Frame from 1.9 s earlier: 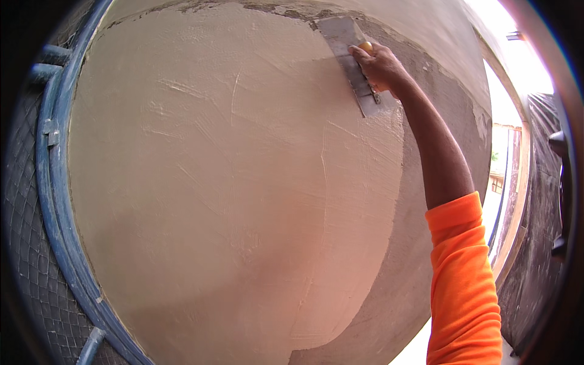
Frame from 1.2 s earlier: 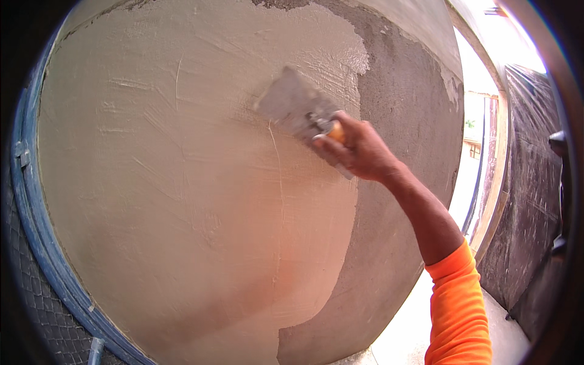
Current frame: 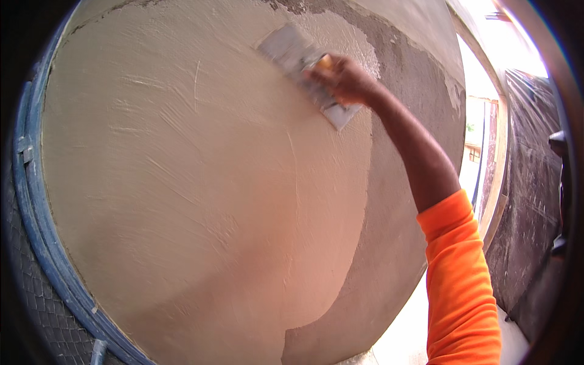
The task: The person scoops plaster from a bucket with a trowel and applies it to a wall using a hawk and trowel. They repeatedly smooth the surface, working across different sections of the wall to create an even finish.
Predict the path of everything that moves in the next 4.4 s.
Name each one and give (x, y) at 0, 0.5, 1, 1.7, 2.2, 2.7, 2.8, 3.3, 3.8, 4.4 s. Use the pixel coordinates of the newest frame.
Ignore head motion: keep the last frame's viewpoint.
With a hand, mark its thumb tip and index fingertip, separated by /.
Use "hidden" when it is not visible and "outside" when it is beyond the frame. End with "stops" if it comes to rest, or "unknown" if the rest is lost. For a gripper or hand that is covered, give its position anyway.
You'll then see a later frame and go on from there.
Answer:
rectangular steel finishing trowel with orange handle: (308, 77) (307, 327) outside outside outside outside outside outside outside (323, 294)
left hand: outside outside outside outside outside outside outside outside outside (323, 307)/(320, 294)
right hand: (308, 77)/(313, 75) (308, 344)/(312, 333) outside outside outside outside outside outside outside (347, 322)/(342, 309)

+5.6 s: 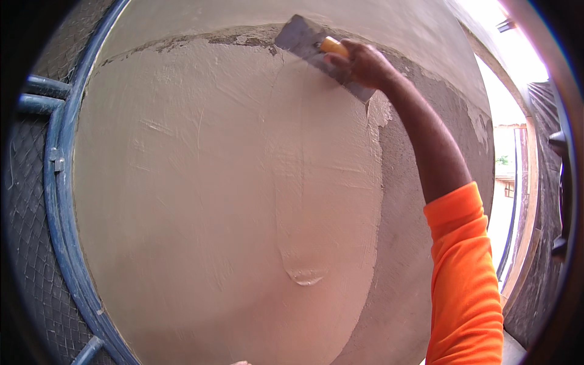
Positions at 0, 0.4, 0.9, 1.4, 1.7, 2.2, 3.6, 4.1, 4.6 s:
rectangular steel finishing trowel with orange handle: (325, 57) (395, 67) (341, 62) (361, 282) (336, 275) (366, 82) (274, 74) (253, 50) (260, 80)
left hand: outside/(246, 362) outside outside outside outside outside outside/(174, 361) outside/(175, 362) outside/(181, 361)
right hand: (326, 58)/(338, 51) (391, 56)/(401, 58) (334, 45)/(353, 45) (361, 312)/(371, 302) (344, 302)/(351, 288) (358, 78)/(371, 79) (266, 54)/(279, 63) (243, 48)/(267, 37) (261, 70)/(281, 67)

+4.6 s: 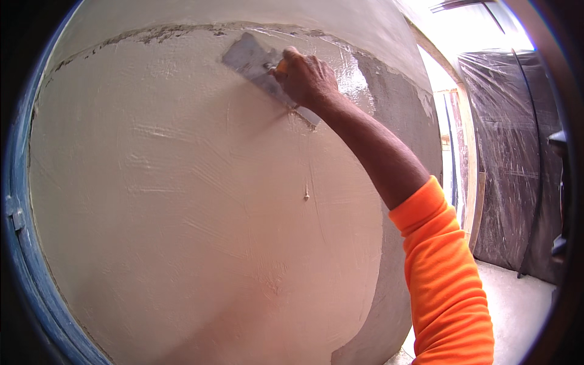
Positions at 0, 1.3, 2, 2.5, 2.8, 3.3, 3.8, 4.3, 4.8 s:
rectangular steel finishing trowel with orange handle: (271, 79) (198, 79) (139, 124) (366, 180) (296, 188) (352, 128) (193, 102) (222, 55) (250, 70)
right hand: (275, 70)/(292, 68) (191, 65)/(209, 57) (137, 123)/(150, 102) (365, 174)/(375, 181) (301, 190)/(316, 190) (352, 116)/(356, 125) (195, 87)/(210, 78) (218, 54)/(235, 43) (239, 59)/(262, 55)

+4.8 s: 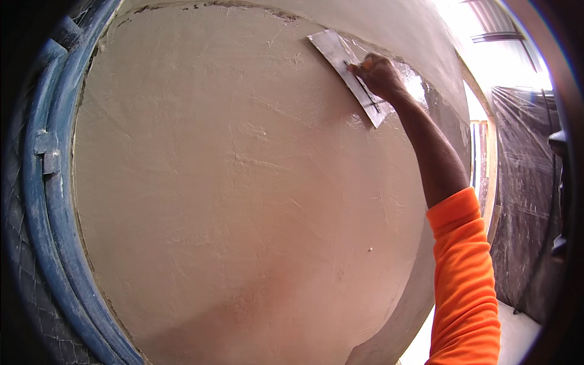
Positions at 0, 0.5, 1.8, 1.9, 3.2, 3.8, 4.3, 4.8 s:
rectangular steel finishing trowel with orange handle: (350, 78) (268, 146) (336, 152) (331, 165) (378, 199) (355, 343) outside outside
right hand: (346, 65)/(361, 67) (277, 139)/(293, 128) (344, 152)/(355, 141) (343, 165)/(349, 155) (394, 202)/(397, 193) (360, 351)/(362, 349) outside outside

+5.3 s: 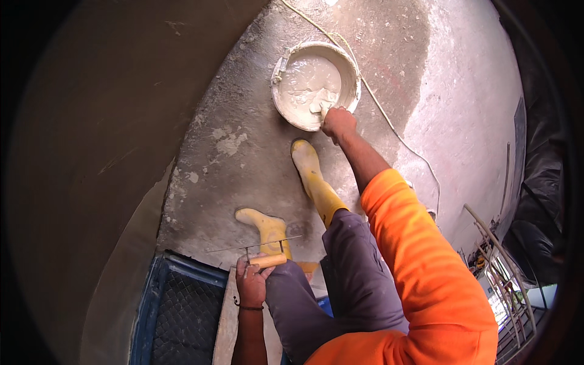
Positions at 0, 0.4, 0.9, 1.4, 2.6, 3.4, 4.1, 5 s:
rectangular steel finishing trowel with orange handle: (256, 247) (244, 242) (216, 196) (281, 140) (223, 153) (197, 146) (161, 162) (188, 170)
plaster-coated scooping trowel: (322, 108) (334, 91) (307, 93) (318, 118) (342, 96) (348, 90) stops
left hand: (256, 266)/(252, 256) (249, 258)/(243, 242) (217, 208)/(214, 198) (274, 149)/(268, 131) (218, 169)/(218, 150) (191, 155)/(191, 145) (173, 171)/(165, 161) (199, 219)/(184, 211)
right hand: (323, 124)/(333, 119) (354, 119)/(360, 107) (326, 119)/(335, 111) (366, 151)/(371, 136) (349, 114)/(353, 102) (356, 150)/(355, 138) (249, 163)/(230, 152) (200, 174)/(189, 173)

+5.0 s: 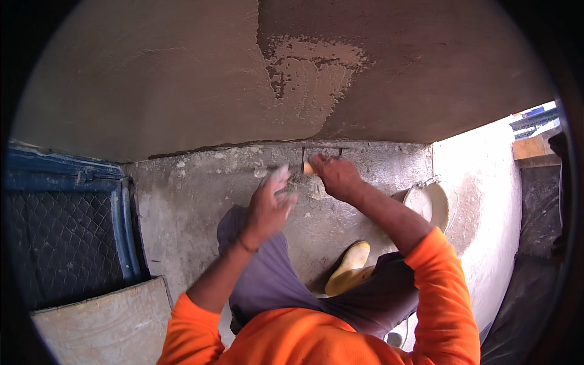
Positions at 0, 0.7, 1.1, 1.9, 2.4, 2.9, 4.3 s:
rectangular steel finishing trowel with orange handle: (319, 155) (293, 145) (301, 118) hidden (391, 29) (281, 152) (332, 26)
left hand: (295, 192)/(291, 167) (264, 238)/(260, 219) (267, 228)/(263, 209) (271, 210)/(268, 193) (268, 218)/(263, 200) (258, 241)/(253, 223) (265, 220)/(259, 204)
right hand: (322, 171)/(314, 158) (302, 152)/(298, 149) (312, 138)/(303, 132) outside (341, 133)/(348, 109) (291, 158)/(288, 155) (333, 78)/(335, 57)

